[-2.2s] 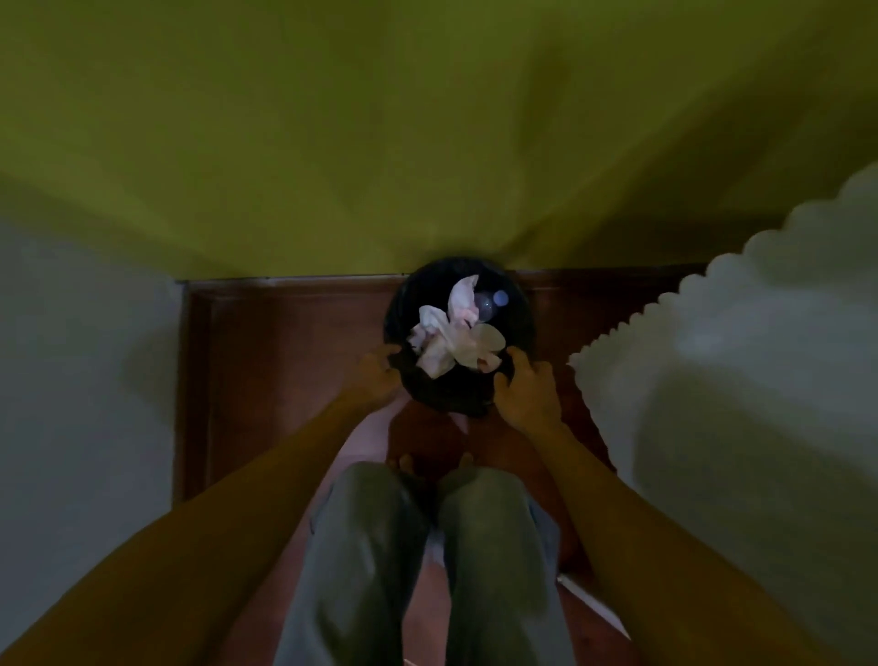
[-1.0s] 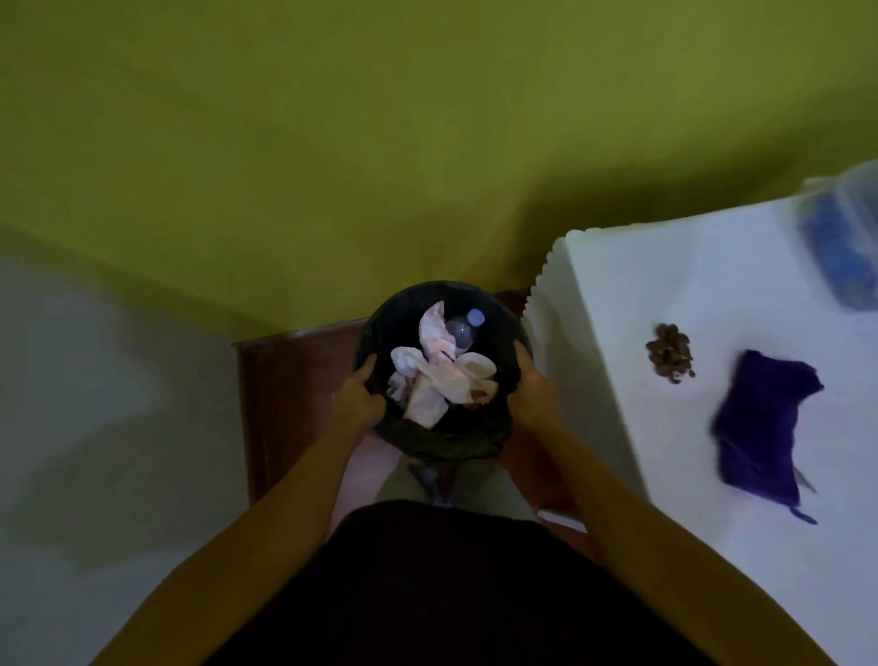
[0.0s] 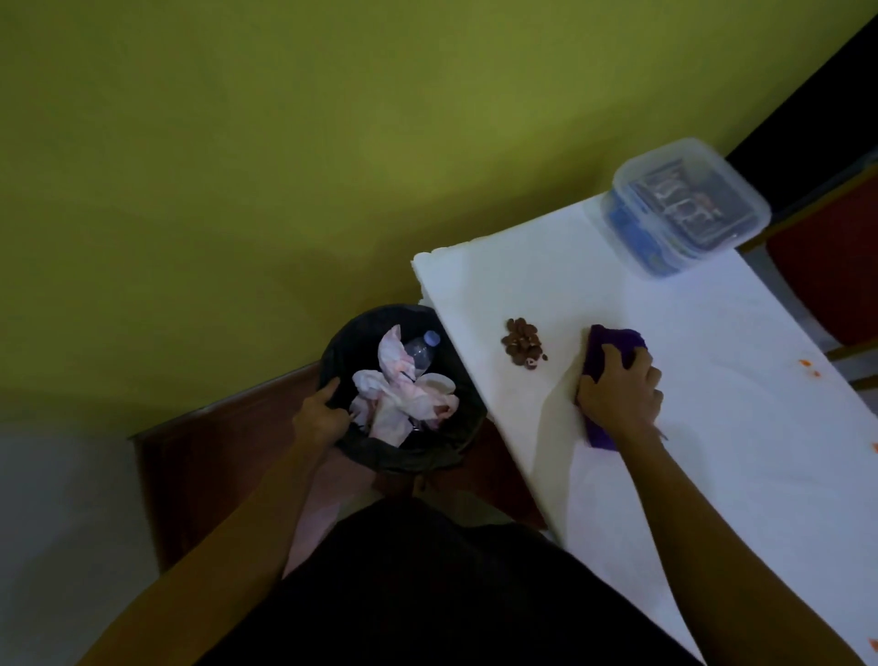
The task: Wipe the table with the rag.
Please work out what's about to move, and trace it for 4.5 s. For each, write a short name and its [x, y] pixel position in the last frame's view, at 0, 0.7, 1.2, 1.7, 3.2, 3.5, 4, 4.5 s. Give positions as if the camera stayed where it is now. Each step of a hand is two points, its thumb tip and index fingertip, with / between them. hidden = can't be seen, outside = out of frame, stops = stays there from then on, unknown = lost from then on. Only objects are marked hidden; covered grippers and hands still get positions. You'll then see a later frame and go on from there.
black trash bin: [402, 389] [423, 382] [423, 379] [415, 386] [338, 424] [333, 420] [343, 413] [358, 394]
purple rag: [613, 384] [574, 358] [535, 357] [490, 371] [538, 352] stops
pile of brown food scraps: [523, 343] [522, 343] [410, 414] [402, 419] [306, 462] [308, 453] [328, 429] [342, 412]
left hand: [340, 414]/[337, 382] [370, 411]/[371, 375] [364, 402]/[370, 365] [356, 408]/[361, 373] [252, 469]/[246, 428] [256, 455]/[245, 420] [293, 440]/[282, 410] [312, 418]/[307, 395]
right hand: [591, 380]/[610, 349] [550, 350]/[568, 310] [520, 343]/[527, 308] [477, 365]/[477, 325] [396, 407]/[393, 374] [387, 401]/[383, 364] [387, 400]/[380, 375] [397, 390]/[393, 369]

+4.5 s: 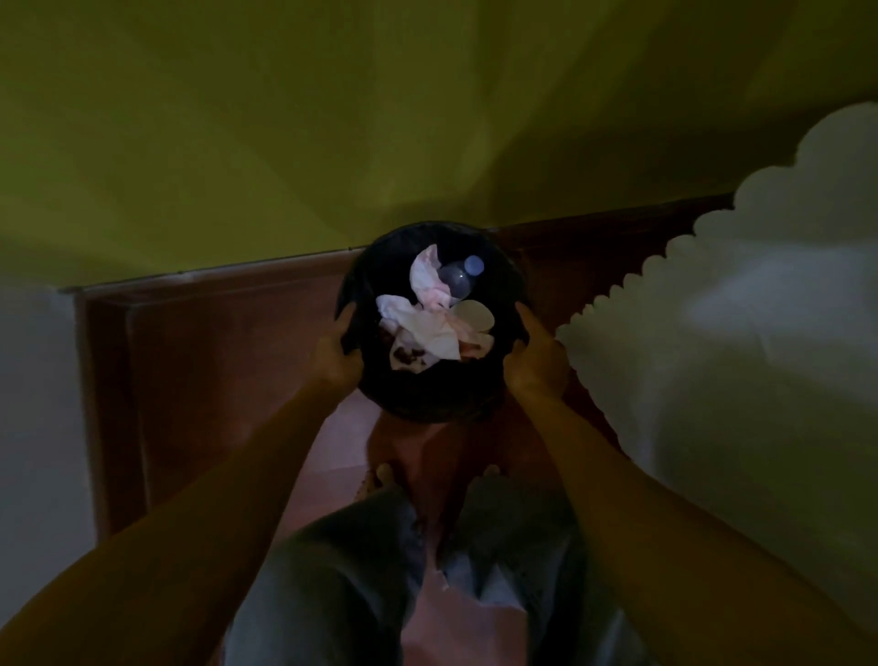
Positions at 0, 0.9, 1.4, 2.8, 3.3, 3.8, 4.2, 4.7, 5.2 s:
black trash bin: [435, 321] [424, 285] stops

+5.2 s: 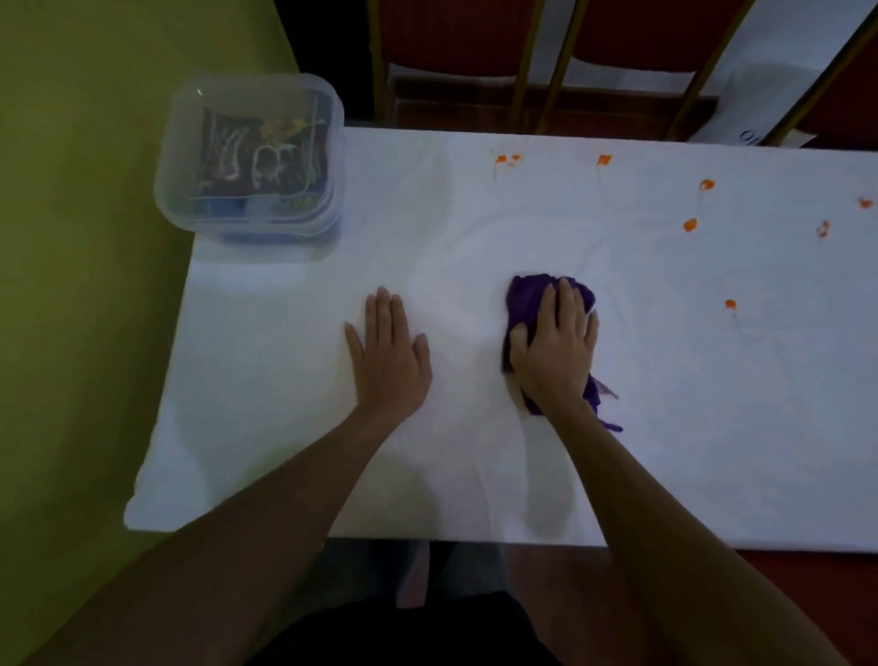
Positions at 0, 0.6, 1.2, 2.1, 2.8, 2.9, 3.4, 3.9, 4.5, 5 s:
purple rag: [550, 343] [528, 253] [485, 190] [492, 177] [495, 260] [531, 310] [540, 433] [468, 453] [543, 503] [681, 501]
left hand: [416, 339]/[390, 305] [427, 260]/[401, 232] [428, 263]/[402, 233] [428, 263]/[400, 231] [424, 262]/[404, 232] [422, 260]/[402, 231] [413, 312]/[407, 281] [365, 429]/[339, 398] [439, 443]/[426, 399] [564, 432]/[551, 390]
right hand: [528, 327]/[555, 295] [512, 230]/[538, 209] [460, 179]/[467, 152] [458, 154]/[470, 135] [473, 244]/[475, 223] [507, 295]/[508, 270] [508, 417]/[509, 385] [435, 446]/[435, 410] [517, 488]/[521, 453] [676, 473]/[722, 465]

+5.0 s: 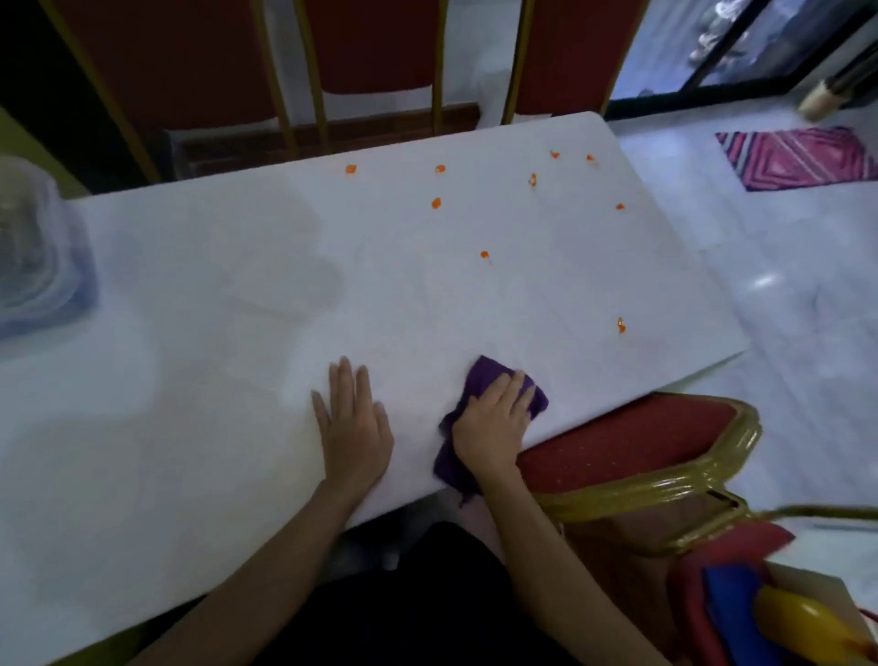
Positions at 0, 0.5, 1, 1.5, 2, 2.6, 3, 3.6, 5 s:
purple rag: [487, 423] [512, 384] [465, 281] [495, 318] [627, 352] [623, 317] [598, 293] [587, 249] [574, 212]
left hand: [373, 406]/[358, 375] [416, 352]/[394, 322] [430, 332]/[408, 306] [436, 330]/[417, 309] [497, 324]/[483, 302] [509, 275]/[490, 253] [511, 259]/[489, 243] stops
right hand: [479, 402]/[512, 382] [501, 370]/[526, 348] [446, 264]/[450, 239] [477, 313]/[483, 271] [616, 329]/[647, 316] [607, 308]/[636, 278] [584, 279]/[585, 250] [572, 232]/[577, 211] [559, 197]/[570, 183]

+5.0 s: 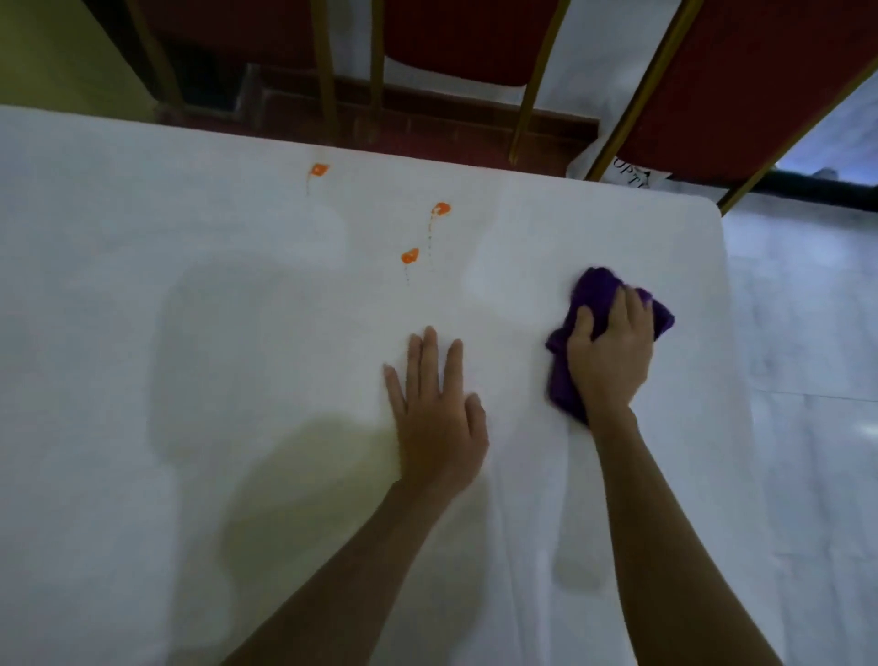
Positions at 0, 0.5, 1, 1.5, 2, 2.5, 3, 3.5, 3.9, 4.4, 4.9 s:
purple rag: [602, 343] [536, 322] [432, 361] [326, 204] [354, 210] [390, 235] [422, 277] [449, 355] [230, 381] [100, 348] [139, 190]
left hand: [468, 393]/[453, 342] [253, 340]/[209, 305] [255, 341]/[208, 303] [261, 341]/[215, 304] [259, 341]/[214, 304] [255, 343]/[211, 307] [256, 346]/[213, 308] [251, 345]/[216, 307] [101, 372]/[87, 320] [12, 367]/outside [19, 367]/outside
right hand: [587, 316]/[618, 298] [518, 296]/[550, 273] [403, 340]/[416, 301] [292, 179]/[310, 144] [325, 192]/[336, 155] [364, 215]/[367, 179] [399, 253]/[415, 213] [428, 329]/[451, 299] [204, 361]/[208, 322] [56, 333]/[61, 297] [91, 170]/[115, 132]

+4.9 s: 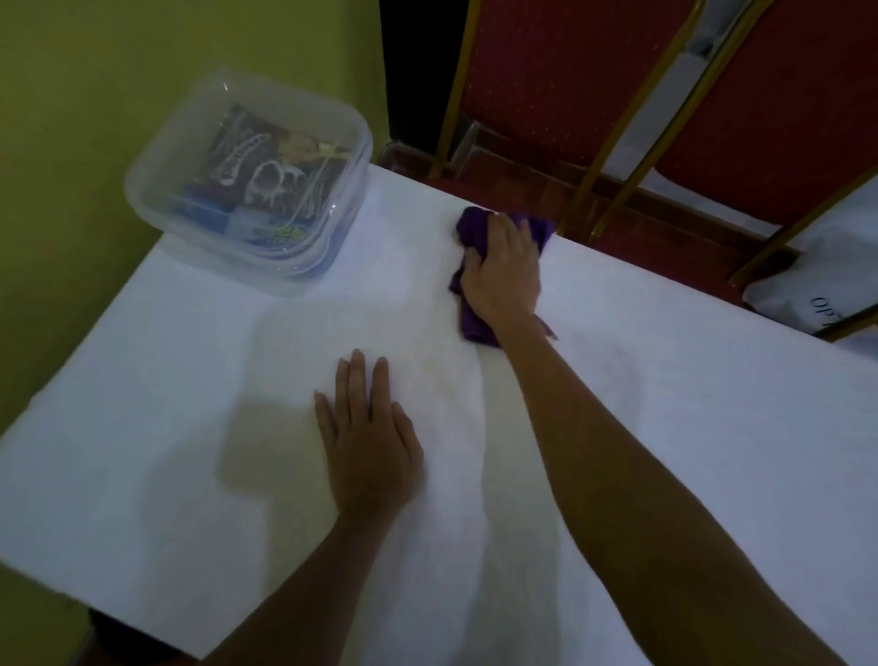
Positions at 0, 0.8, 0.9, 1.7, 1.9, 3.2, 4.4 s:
purple rag: [498, 276] [395, 283] [416, 336] [605, 507] [584, 430] outside outside
left hand: [391, 409]/[375, 365] [382, 406]/[369, 363] [380, 408]/[369, 363] [389, 408]/[380, 369] [425, 473]/[407, 429] [863, 665]/[839, 605] outside
right hand: [476, 254]/[496, 225] [374, 269]/[363, 234] [398, 324]/[380, 287] [585, 487]/[577, 442] [566, 413]/[570, 368] outside outside

